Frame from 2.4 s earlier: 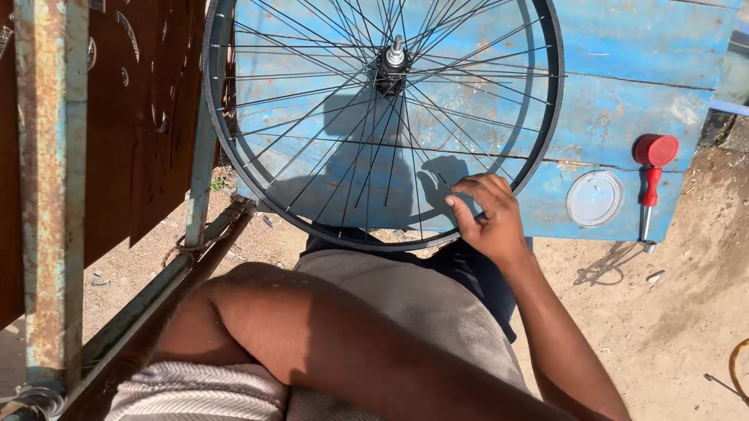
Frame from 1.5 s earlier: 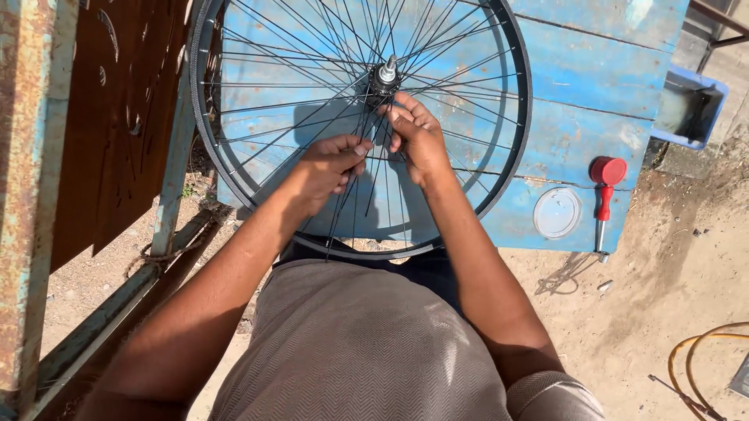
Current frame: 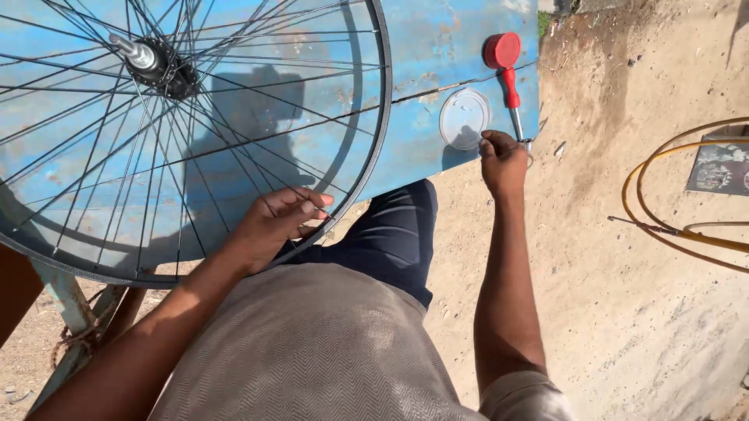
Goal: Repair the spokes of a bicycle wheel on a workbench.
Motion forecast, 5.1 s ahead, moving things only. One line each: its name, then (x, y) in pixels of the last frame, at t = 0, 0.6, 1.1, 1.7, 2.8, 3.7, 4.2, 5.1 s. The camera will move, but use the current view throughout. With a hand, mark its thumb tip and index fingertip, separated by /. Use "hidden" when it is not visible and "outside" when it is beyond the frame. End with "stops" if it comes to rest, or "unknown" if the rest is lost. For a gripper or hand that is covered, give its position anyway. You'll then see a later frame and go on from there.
left hand: (312, 204)/(323, 205) (313, 189)/(314, 186) (324, 196)/(316, 184) (329, 202)/(323, 191) (332, 200)/(315, 186) (326, 209)/(310, 195) (328, 209)/(309, 197) (335, 197)/(313, 186)
right hand: (484, 141)/(485, 136) (473, 111)/(471, 104) (360, 220)/(359, 215) (347, 216)/(352, 212) (369, 183)/(355, 182) (389, 132)/(376, 137) (388, 133)/(373, 139) (448, 109)/(450, 101)

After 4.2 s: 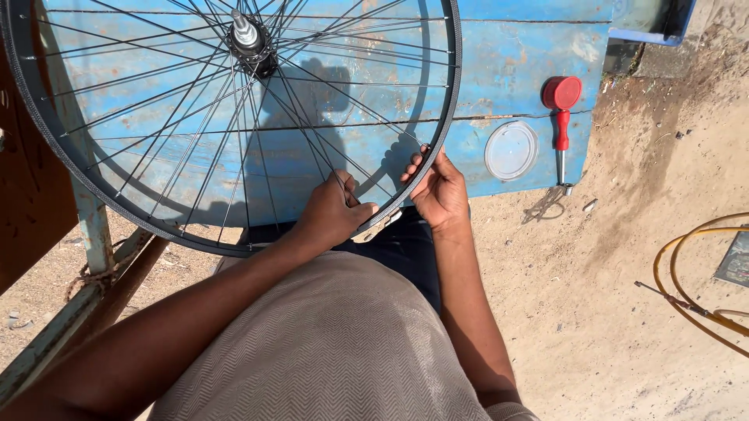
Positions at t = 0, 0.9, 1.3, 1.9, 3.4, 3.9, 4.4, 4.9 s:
black spoked bicycle wheel: (252, 47) (254, 40) (247, 35) (241, 42) (262, 46) (281, 67) (288, 89) (277, 61)
left hand: (371, 209)/(354, 195) (381, 200)/(361, 185) (354, 206)/(332, 176) (377, 188)/(381, 181) (395, 195)/(384, 186) (388, 209)/(378, 198) (392, 228)/(382, 215) (395, 208)/(388, 193)
right hand: (442, 148)/(426, 151) (501, 135)/(504, 127) (506, 134)/(508, 135) (395, 234)/(392, 226) (394, 215)/(398, 208) unknown

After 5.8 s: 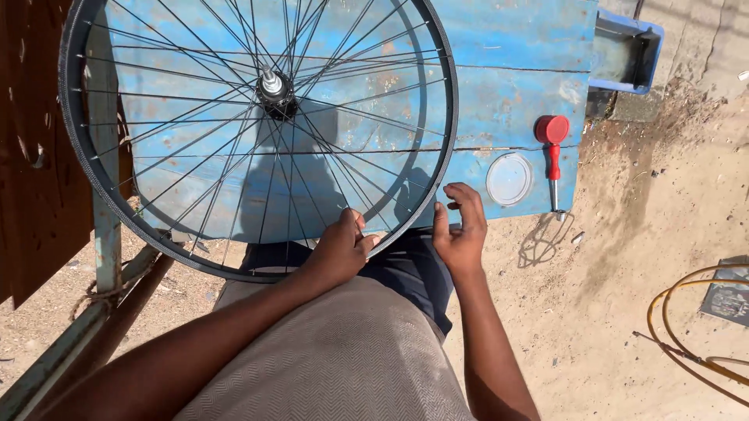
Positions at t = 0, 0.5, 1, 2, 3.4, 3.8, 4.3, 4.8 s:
black spoked bicycle wheel: (276, 95) (288, 82) (319, 74) (314, 73) (326, 70) stops
left hand: (375, 238)/(363, 227) (369, 238)/(363, 223) (315, 243)/(312, 223) (297, 246)/(297, 226) (247, 205)/(253, 179) outside outside (101, 26)/(108, 14)
right hand: (436, 205)/(444, 187) (428, 211)/(436, 184) (388, 246)/(395, 229) (348, 267)/(365, 231) (377, 247)/(380, 227) (382, 245)/(384, 232) (379, 245)/(382, 228) (380, 244)/(382, 226)

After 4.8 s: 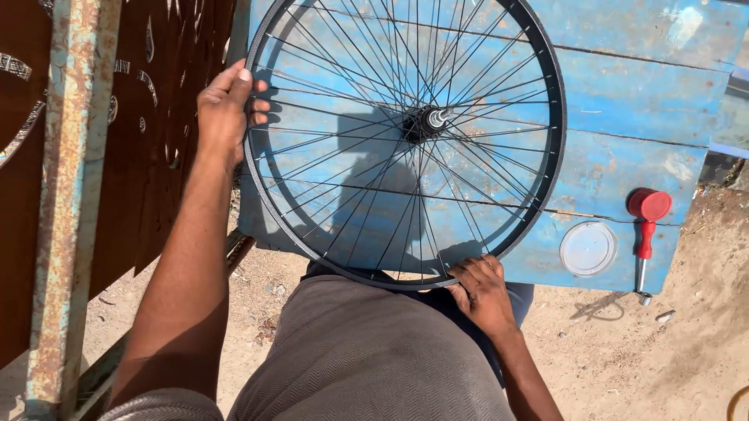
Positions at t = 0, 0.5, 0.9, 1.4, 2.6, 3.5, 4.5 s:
left hand: (248, 70)/(253, 58) (240, 65)/(256, 55) (236, 116)/(258, 110) (239, 129)/(253, 116) (279, 223)/(296, 200) (275, 222)/(292, 214) (271, 198)/(283, 195)
right hand: (445, 286)/(450, 269) (447, 283)/(452, 268) (446, 284)/(452, 268) (442, 281)/(448, 264) (439, 282)/(445, 265) (426, 289)/(430, 275) (460, 292)/(474, 270)

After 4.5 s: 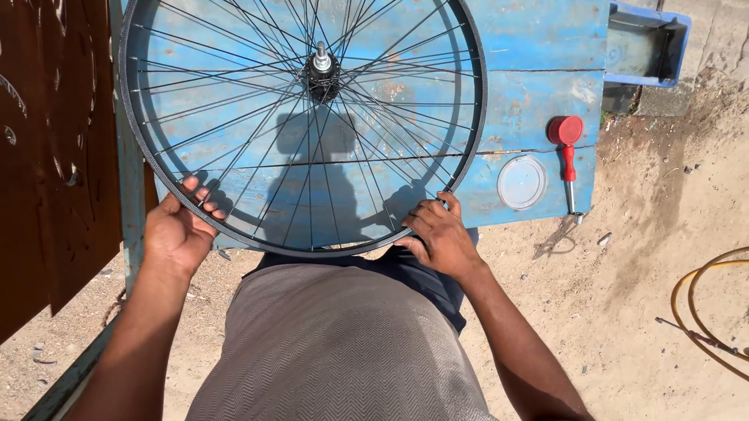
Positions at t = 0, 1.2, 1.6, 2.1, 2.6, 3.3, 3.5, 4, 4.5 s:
black spoked bicycle wheel: (321, 77) (324, 75) (315, 85) (309, 100) (326, 83) (316, 89) (315, 84) (317, 83) (320, 87)
left hand: (181, 189)/(193, 183) (184, 157)/(177, 146) (340, 120)/(355, 123) (328, 140)/(351, 151) (323, 173)/(336, 176) (377, 224)/(387, 225) (391, 218)/(398, 223) (395, 211)/(400, 212) (398, 214)/(402, 213)
right hand: (394, 245)/(405, 223) (453, 110)/(471, 73) (453, 145)/(450, 141) (384, 239)/(384, 235) (351, 224)/(364, 230) (409, 250)/(403, 238) (429, 232)/(416, 226) (435, 222)/(425, 218) (390, 256)/(377, 252)

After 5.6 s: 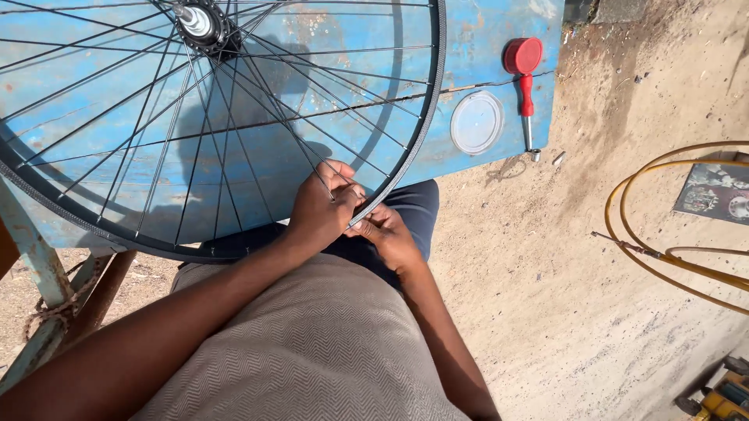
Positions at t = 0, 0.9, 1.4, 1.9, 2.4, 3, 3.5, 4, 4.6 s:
left hand: (353, 190)/(351, 175) (357, 189)/(353, 174) (359, 192)/(355, 178) (362, 194)/(358, 181) (370, 194)/(361, 179) (376, 190)/(358, 178) (372, 193)/(354, 178) (364, 201)/(346, 183) (355, 205)/(341, 190)
right hand: (361, 217)/(356, 210) (476, 99)/(477, 94) (386, 220)/(385, 212) (380, 216)/(393, 206) (378, 210)/(383, 204) (379, 210)/(382, 204) (383, 209)/(385, 200) (460, 69)/(466, 52) (422, 24)/outside

